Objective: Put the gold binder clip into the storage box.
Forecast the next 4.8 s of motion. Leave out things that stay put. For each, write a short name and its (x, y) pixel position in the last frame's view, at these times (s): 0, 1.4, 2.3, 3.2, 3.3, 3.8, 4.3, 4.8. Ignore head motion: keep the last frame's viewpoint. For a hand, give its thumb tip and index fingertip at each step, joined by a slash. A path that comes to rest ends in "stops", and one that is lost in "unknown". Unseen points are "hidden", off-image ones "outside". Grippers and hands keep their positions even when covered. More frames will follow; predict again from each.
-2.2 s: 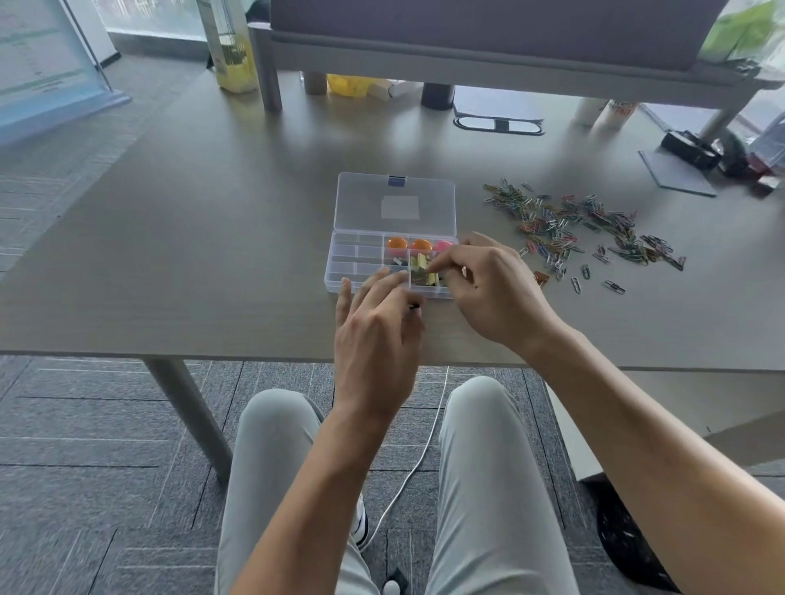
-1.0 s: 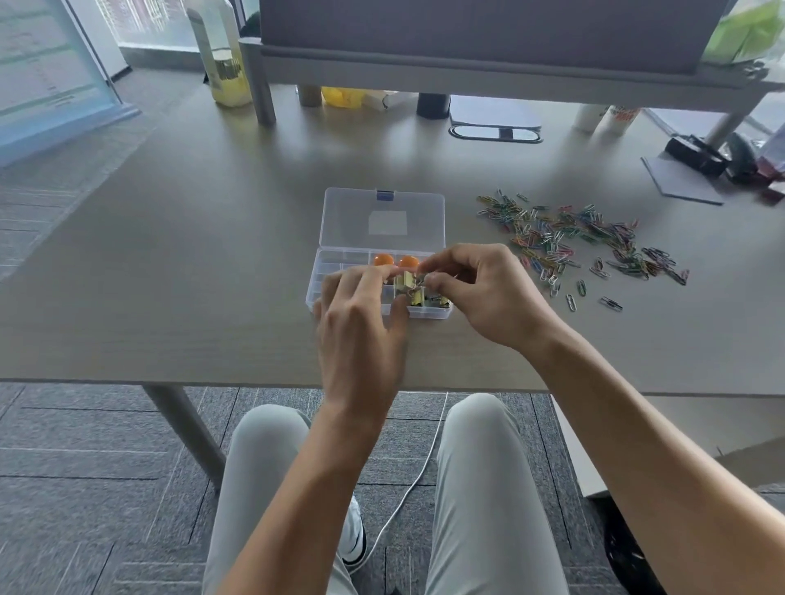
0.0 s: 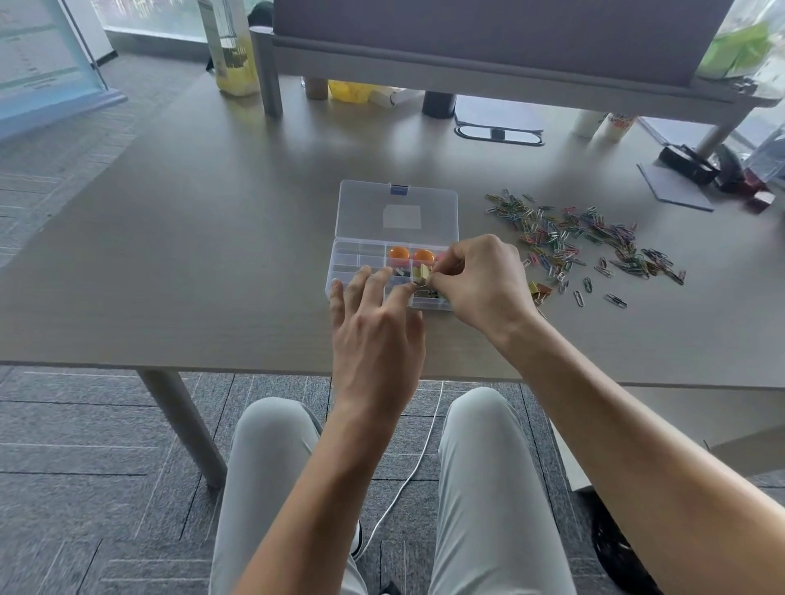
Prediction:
blue binder clip: hidden (548, 322) (469, 280) (431, 286) stops
yellow binder clip: hidden (533, 311) (449, 332) (436, 343) stops
left hand: (407, 307)/(409, 285) (511, 306)/(527, 277) (451, 340)/(438, 327) (439, 350)/(428, 345) (439, 349)/(429, 343) (443, 349)/(430, 342) stops
right hand: (433, 275)/(434, 279) (555, 329)/(559, 321) (484, 288)/(489, 285) (439, 290)/(440, 287) (442, 291)/(442, 288) (443, 294)/(441, 292) (444, 296)/(444, 292) (445, 288)/(443, 287)

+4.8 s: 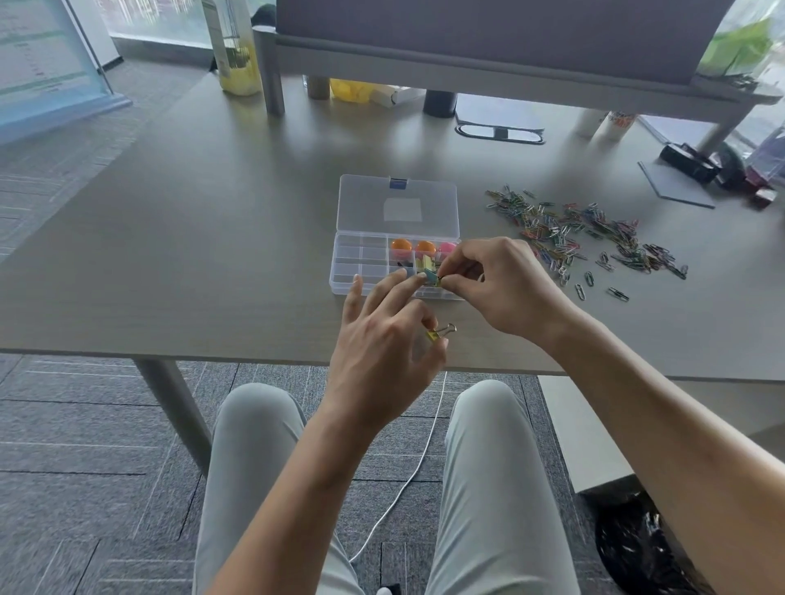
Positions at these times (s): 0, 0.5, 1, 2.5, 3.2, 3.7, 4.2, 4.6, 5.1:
yellow binder clip: (439, 332) (436, 334) (433, 324) (404, 276) (396, 280) (394, 280) (395, 262) (407, 257) (406, 262)
left hand: (446, 336)/(432, 333) (444, 340)/(431, 334) (434, 330)/(426, 319) (390, 286)/(381, 258) (365, 299)/(367, 279) (363, 298)/(366, 279) (363, 296)/(367, 278) (373, 300)/(380, 274) (372, 302)/(379, 280)
right hand: (446, 279)/(443, 278) (447, 282)/(439, 280) (452, 266)/(431, 261) (433, 261)/(419, 258) (395, 283)/(389, 283) (389, 284)/(398, 285) (399, 260)/(402, 265) (413, 253)/(413, 252) (415, 261)/(417, 254)

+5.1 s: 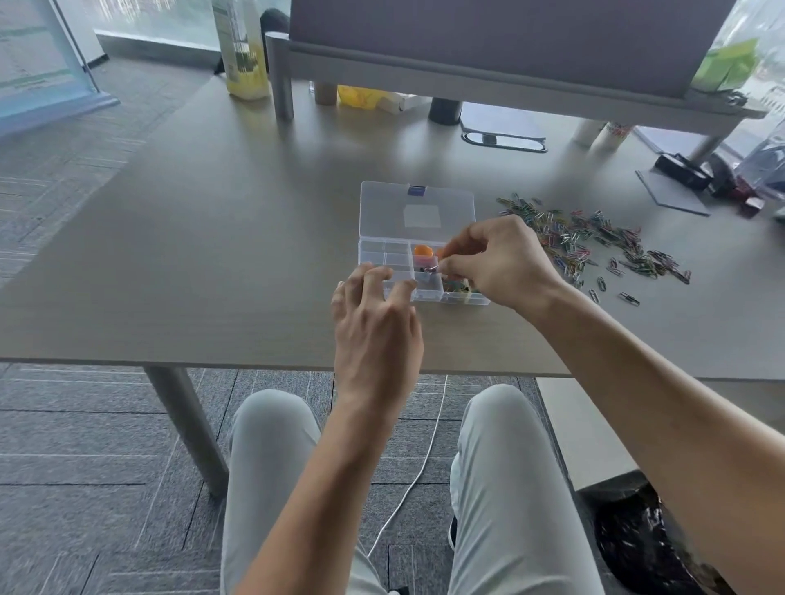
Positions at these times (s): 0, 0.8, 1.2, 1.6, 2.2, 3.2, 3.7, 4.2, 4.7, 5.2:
yellow binder clip: (433, 269) (426, 280) (433, 284) stops
pink binder clip: (561, 288) (561, 288) (561, 288) (561, 288) (561, 288) (561, 288) (565, 292) (570, 297) (493, 269) (441, 272)
gold binder clip: (549, 288) (549, 288) hidden hidden hidden (554, 297) (536, 304) (535, 311) (451, 309) (436, 322)
left hand: (401, 309)/(406, 286) (402, 305)/(409, 286) (401, 310)/(411, 288) (400, 312)/(411, 288) (399, 311)/(412, 288) (554, 303)/(557, 291) (555, 307)/(547, 305) (553, 308)/(541, 311) (465, 317)/(454, 308) (440, 325)/(437, 323)
right hand: (442, 268)/(444, 262) (433, 278)/(440, 278) (434, 280)/(444, 278) (439, 271)/(440, 269) (439, 263)/(432, 259) (593, 301)/(585, 287) (564, 288)/(556, 278) (572, 297)/(576, 290) (494, 267)/(500, 266) (439, 265)/(446, 269)

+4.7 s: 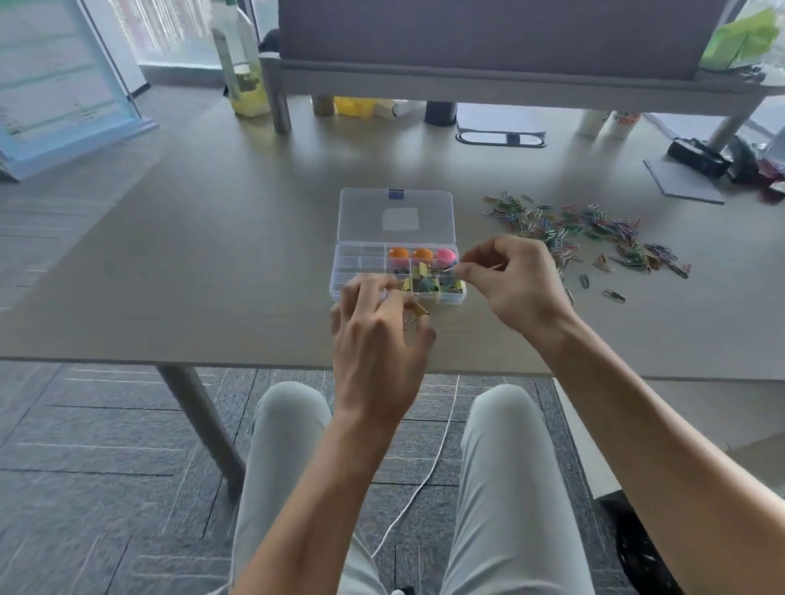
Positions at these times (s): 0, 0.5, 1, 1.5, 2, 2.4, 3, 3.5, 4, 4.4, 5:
pink binder clip: (451, 269) (405, 273) (397, 281) stops
gold binder clip: (418, 309) (401, 321) (399, 320) (398, 317) (397, 295) (396, 278) (401, 284) stops
left hand: (420, 317)/(412, 307) (399, 324)/(399, 322) (399, 324)/(396, 319) (395, 319)/(395, 312) (379, 287)/(386, 275) (382, 274)/(389, 260) (375, 301)/(375, 278) (375, 300)/(372, 276) (375, 302)/(373, 275) (376, 301)/(376, 277) (378, 300)/(381, 280)
right hand: (456, 266)/(462, 265) (403, 266)/(410, 270) (400, 270)/(404, 273) (400, 266)/(405, 271) (424, 263)/(428, 267) (408, 279)/(405, 270) (409, 281)/(409, 277) (405, 277)/(406, 273) (405, 275)/(405, 272) (403, 283)/(404, 281) (405, 286)/(408, 283)

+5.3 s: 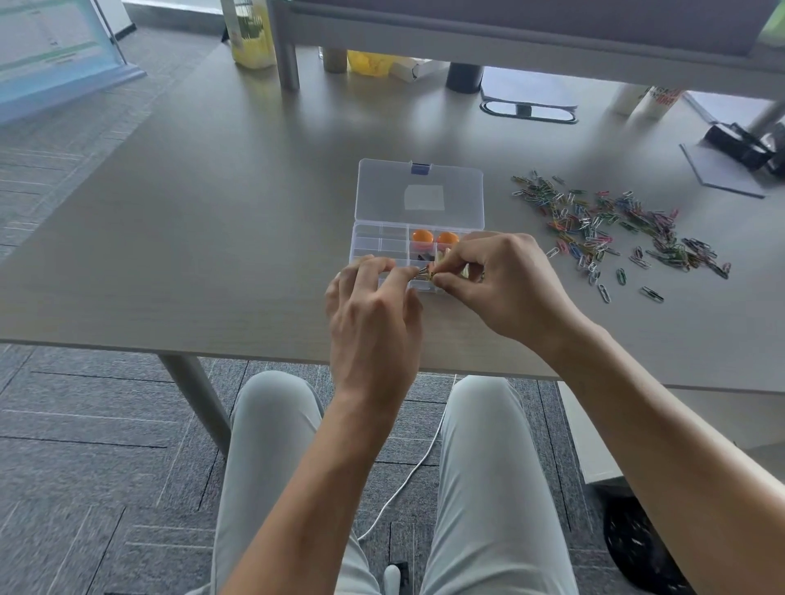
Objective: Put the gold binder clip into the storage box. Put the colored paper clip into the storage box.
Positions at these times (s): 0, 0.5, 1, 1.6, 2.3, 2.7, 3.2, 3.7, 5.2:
pile of colored paper clips: (606, 223) (606, 223) (606, 223) (606, 223) (584, 212) (573, 223) (578, 230) (619, 240) (589, 247)
left hand: (407, 292)/(408, 271) (406, 296)/(408, 280) (475, 297)/(468, 272) (622, 290)/(553, 241) (598, 242)/(550, 199) (570, 202)/(530, 174) (577, 181)/(566, 170) (604, 205)/(592, 191) (562, 240)/(553, 209)
right hand: (436, 276)/(435, 273) (445, 288)/(435, 280) (562, 288)/(554, 288) (693, 292)/(746, 271) (641, 203)/(668, 186) (605, 190)/(593, 174) (618, 201)/(607, 174) (683, 235)/(679, 202) (608, 228)/(582, 209)

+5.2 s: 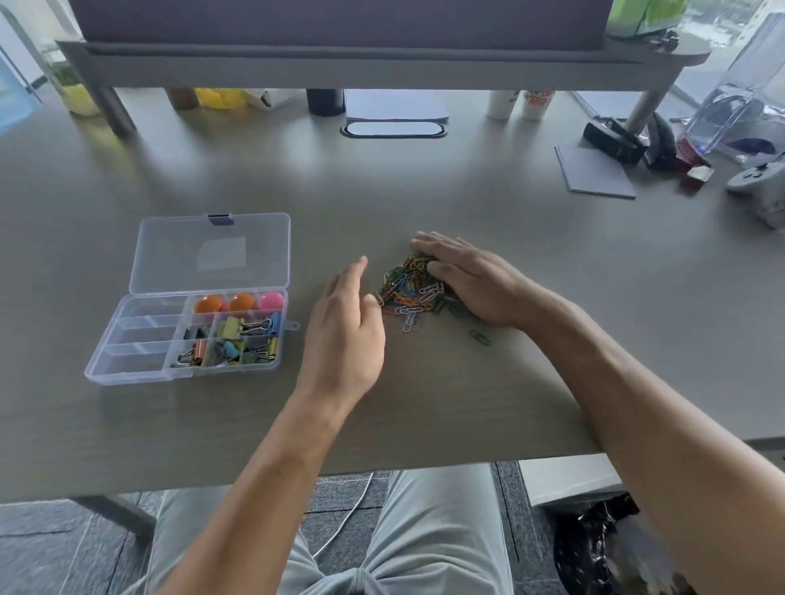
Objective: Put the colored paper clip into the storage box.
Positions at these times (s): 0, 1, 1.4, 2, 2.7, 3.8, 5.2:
pile of colored paper clips: (415, 288) (429, 293) (445, 299) (448, 302) (440, 297) stops
handful of colored paper clips: hidden hidden hidden (409, 314) (402, 269) (376, 264) hidden
handful of colored paper clips: hidden hidden (514, 331) (519, 342) (497, 297) (489, 285) hidden
left hand: (363, 291)/(358, 254) (386, 314)/(382, 299) (386, 292)/(393, 293) (442, 315)/(386, 295) (395, 256)/(388, 268) (387, 248)/(366, 262) (3, 233)/(5, 269)
right hand: (432, 265)/(414, 243) (481, 316)/(478, 303) (518, 287)/(516, 279) (482, 339)/(528, 315) (499, 291)/(508, 302) (496, 247)/(467, 253) (253, 225)/(258, 254)

